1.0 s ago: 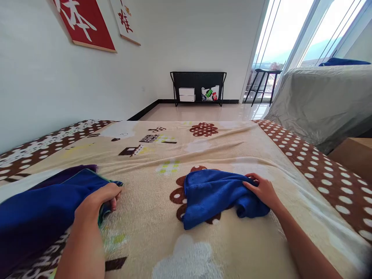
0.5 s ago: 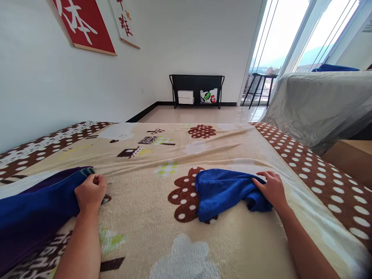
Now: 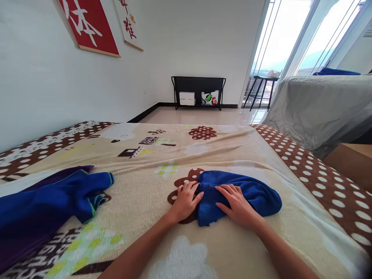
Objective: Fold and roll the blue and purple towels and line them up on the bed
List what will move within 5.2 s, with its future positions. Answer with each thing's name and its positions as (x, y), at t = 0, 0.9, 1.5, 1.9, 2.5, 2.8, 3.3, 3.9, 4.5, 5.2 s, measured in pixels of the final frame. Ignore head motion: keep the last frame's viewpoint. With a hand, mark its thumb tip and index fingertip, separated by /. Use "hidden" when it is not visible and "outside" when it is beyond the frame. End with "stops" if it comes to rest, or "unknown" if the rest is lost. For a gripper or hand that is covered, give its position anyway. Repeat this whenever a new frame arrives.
plain blue towel: (235, 192) (244, 197) (242, 198) (234, 199) (209, 189) (211, 196) (209, 187) (209, 191) (206, 184) (204, 183)
left hand: (202, 192)/(203, 187) (219, 219)/(227, 213) (220, 220)/(214, 216) (206, 197)/(202, 200) (119, 159)/(123, 161) (138, 166)/(141, 167) (127, 164)/(130, 164) (136, 170)/(138, 170) (139, 161)/(137, 160) (146, 160)/(142, 159)
right hand: (218, 204)/(214, 189) (220, 196)/(226, 204) (218, 212)/(222, 218) (230, 194)/(233, 201) (304, 172)/(295, 171) (289, 173)/(286, 173) (302, 174)/(296, 173) (285, 174)/(285, 174) (270, 168)/(270, 167) (267, 162)/(269, 161)

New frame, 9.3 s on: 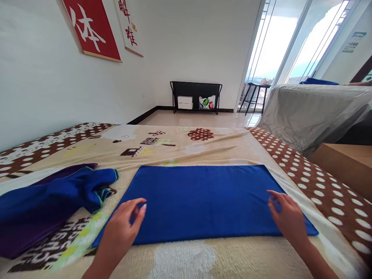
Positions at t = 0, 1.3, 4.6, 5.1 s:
left hand: (143, 207)/(145, 202) (169, 173)/(167, 166) (209, 166)/(207, 162) (210, 163)/(207, 159)
right hand: (270, 201)/(264, 190) (242, 171)/(240, 165) unknown

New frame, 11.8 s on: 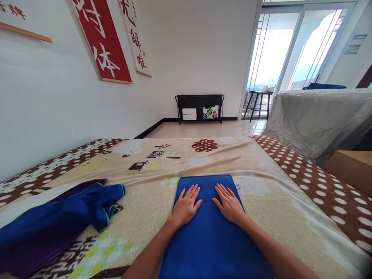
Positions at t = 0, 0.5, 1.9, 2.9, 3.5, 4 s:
left hand: (202, 201)/(201, 189) (207, 239)/(212, 218) (181, 277)/(187, 248) outside/(170, 253) outside/(170, 254) outside/(177, 258)
right hand: (214, 199)/(214, 187) (216, 247)/(212, 221) (238, 277)/(230, 249) outside/(245, 250) (258, 277)/(245, 249) (249, 278)/(234, 250)

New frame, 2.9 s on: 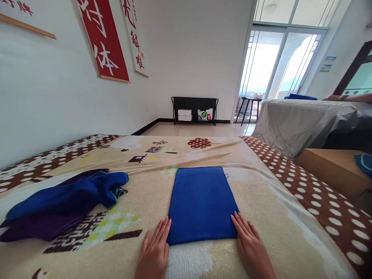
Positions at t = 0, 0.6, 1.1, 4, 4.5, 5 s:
right hand: (239, 235)/(231, 217) (239, 234)/(231, 216) (232, 234)/(222, 215) (234, 224)/(239, 222) (229, 232)/(219, 226) (214, 244)/(207, 227)

